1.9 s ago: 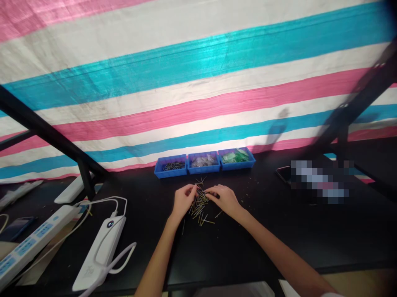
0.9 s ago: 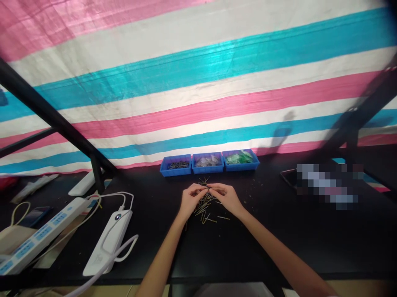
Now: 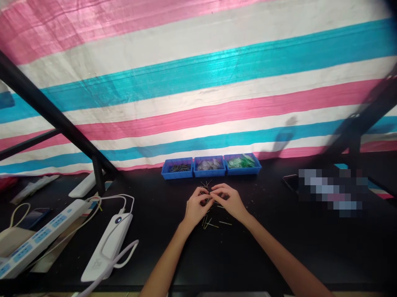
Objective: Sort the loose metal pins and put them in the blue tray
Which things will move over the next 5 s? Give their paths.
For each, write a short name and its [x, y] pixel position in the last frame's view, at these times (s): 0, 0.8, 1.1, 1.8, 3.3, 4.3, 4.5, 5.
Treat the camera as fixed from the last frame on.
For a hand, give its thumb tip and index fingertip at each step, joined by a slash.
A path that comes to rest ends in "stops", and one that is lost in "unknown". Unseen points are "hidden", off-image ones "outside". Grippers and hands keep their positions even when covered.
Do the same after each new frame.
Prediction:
pile of loose metal pins: [208, 214] [208, 214] [208, 214] [208, 214] [208, 214] [209, 203] [212, 201] [209, 206]
small bunch of metal pins: [210, 195] [210, 193] [192, 175] hidden hidden hidden hidden hidden
left hand: [213, 199]/[214, 199] [210, 195]/[209, 196] [194, 176]/[191, 173] [196, 204]/[194, 187] [199, 193]/[199, 185] [208, 199]/[206, 184] [212, 199]/[212, 186] [214, 200]/[215, 199]
right hand: [213, 195]/[211, 195] [213, 201]/[212, 201] [215, 198]/[214, 198] [218, 229]/[210, 204] [221, 200]/[216, 196] [222, 195]/[215, 193] [222, 192]/[217, 191] [217, 196]/[214, 196]

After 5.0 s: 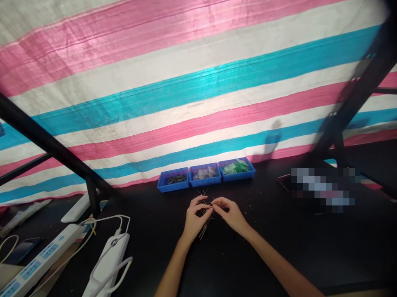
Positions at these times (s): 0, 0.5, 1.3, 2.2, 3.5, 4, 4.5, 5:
small bunch of metal pins: [212, 205] [210, 205] [206, 202] [180, 199] hidden hidden hidden hidden
left hand: [211, 209]/[213, 208] [209, 206]/[210, 205] [206, 204]/[206, 204] [183, 200]/[183, 198] [183, 206]/[191, 208] [200, 211]/[203, 211] [222, 214]/[224, 209] [220, 211]/[221, 209]
right hand: [214, 205]/[212, 205] [213, 208]/[211, 209] [216, 204]/[213, 203] [217, 225]/[215, 208] [223, 205]/[218, 202] [223, 203]/[217, 203] [221, 201]/[218, 201] [217, 205]/[213, 206]

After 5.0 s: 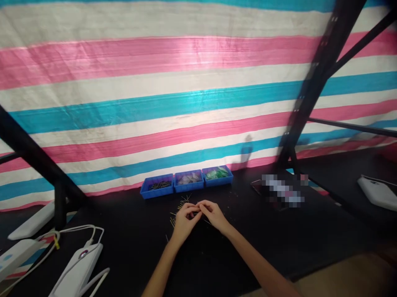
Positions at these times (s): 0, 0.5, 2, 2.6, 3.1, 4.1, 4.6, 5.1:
small bunch of metal pins: [199, 208] [198, 207] [164, 189] hidden hidden hidden hidden hidden
left hand: [202, 212]/[202, 211] [197, 209]/[197, 208] [168, 193]/[168, 190] [196, 214]/[197, 206] [188, 210]/[191, 207] [186, 210]/[189, 207] [191, 216]/[192, 216] [198, 220]/[200, 215]
right hand: [199, 206]/[196, 208] [202, 205]/[199, 206] [202, 211]/[202, 212] [207, 226]/[203, 219] [206, 229]/[196, 218] [202, 215]/[203, 217] [200, 214]/[198, 213] [200, 213]/[199, 211]

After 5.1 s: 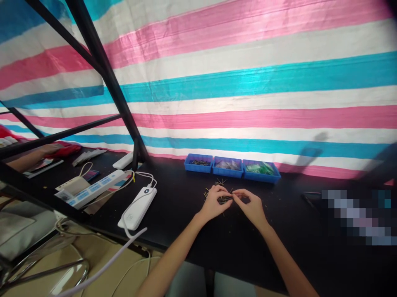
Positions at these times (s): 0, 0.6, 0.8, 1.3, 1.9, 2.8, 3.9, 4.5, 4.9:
small bunch of metal pins: [231, 196] [228, 195] [231, 199] [229, 196] [201, 162] hidden hidden hidden hidden
left hand: [231, 201]/[234, 197] [228, 194]/[228, 193] [231, 199]/[230, 198] [230, 200]/[229, 200] [203, 163]/[201, 163] [225, 198]/[227, 194] [225, 200]/[224, 193] [228, 200]/[226, 194] [227, 195]/[226, 196]
right hand: [235, 196]/[234, 194] [232, 197]/[230, 198] [228, 203]/[228, 207] [233, 196]/[231, 196] [236, 197]/[233, 197] [225, 211]/[228, 191] [232, 197]/[230, 196] [232, 195]/[228, 193] [230, 197]/[225, 191]

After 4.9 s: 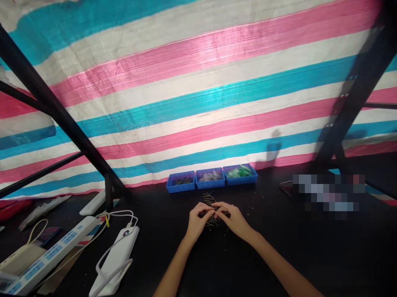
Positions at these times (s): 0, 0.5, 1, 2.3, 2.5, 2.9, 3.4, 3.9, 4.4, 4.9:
small bunch of metal pins: [215, 210] [214, 210] [214, 210] [213, 214] [215, 212] [191, 197] [183, 180] hidden hidden hidden
left hand: [213, 211]/[214, 211] [215, 213]/[215, 214] [215, 213]/[215, 212] [219, 219]/[218, 219] [217, 217]/[216, 215] [193, 199]/[191, 196] [188, 179]/[180, 170] [206, 204]/[208, 198] [206, 203]/[208, 200] [201, 203]/[204, 200]
right hand: [217, 211]/[211, 206] [217, 209]/[212, 208] [216, 214]/[210, 207] [214, 217]/[212, 217] [216, 211]/[214, 212] [220, 218]/[217, 210] [223, 214]/[222, 214] [222, 234]/[216, 223] [221, 217]/[216, 220] [221, 218]/[219, 215]

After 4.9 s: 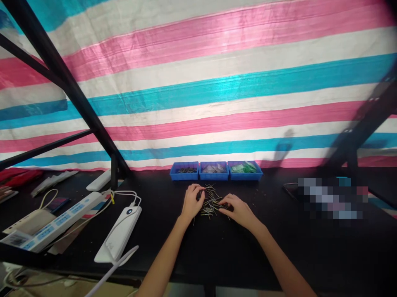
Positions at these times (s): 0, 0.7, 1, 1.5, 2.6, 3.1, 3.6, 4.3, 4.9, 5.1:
small bunch of metal pins: hidden hidden hidden [220, 197] [215, 200] [220, 201] [201, 184] hidden hidden hidden
left hand: [203, 192]/[206, 190] [204, 193]/[207, 192] [204, 192]/[207, 191] [216, 199]/[217, 199] [216, 198]/[215, 200] [223, 208]/[223, 209] [202, 185]/[201, 183] [203, 189]/[202, 181] [214, 199]/[217, 192] [208, 196]/[211, 190]
right hand: [221, 209]/[220, 206] [225, 208]/[224, 204] [223, 207]/[222, 202] [225, 196]/[222, 190] [219, 205]/[217, 205] [221, 200]/[220, 201] [226, 205]/[224, 201] [224, 211]/[223, 204] [225, 203]/[221, 202] [225, 199]/[221, 197]

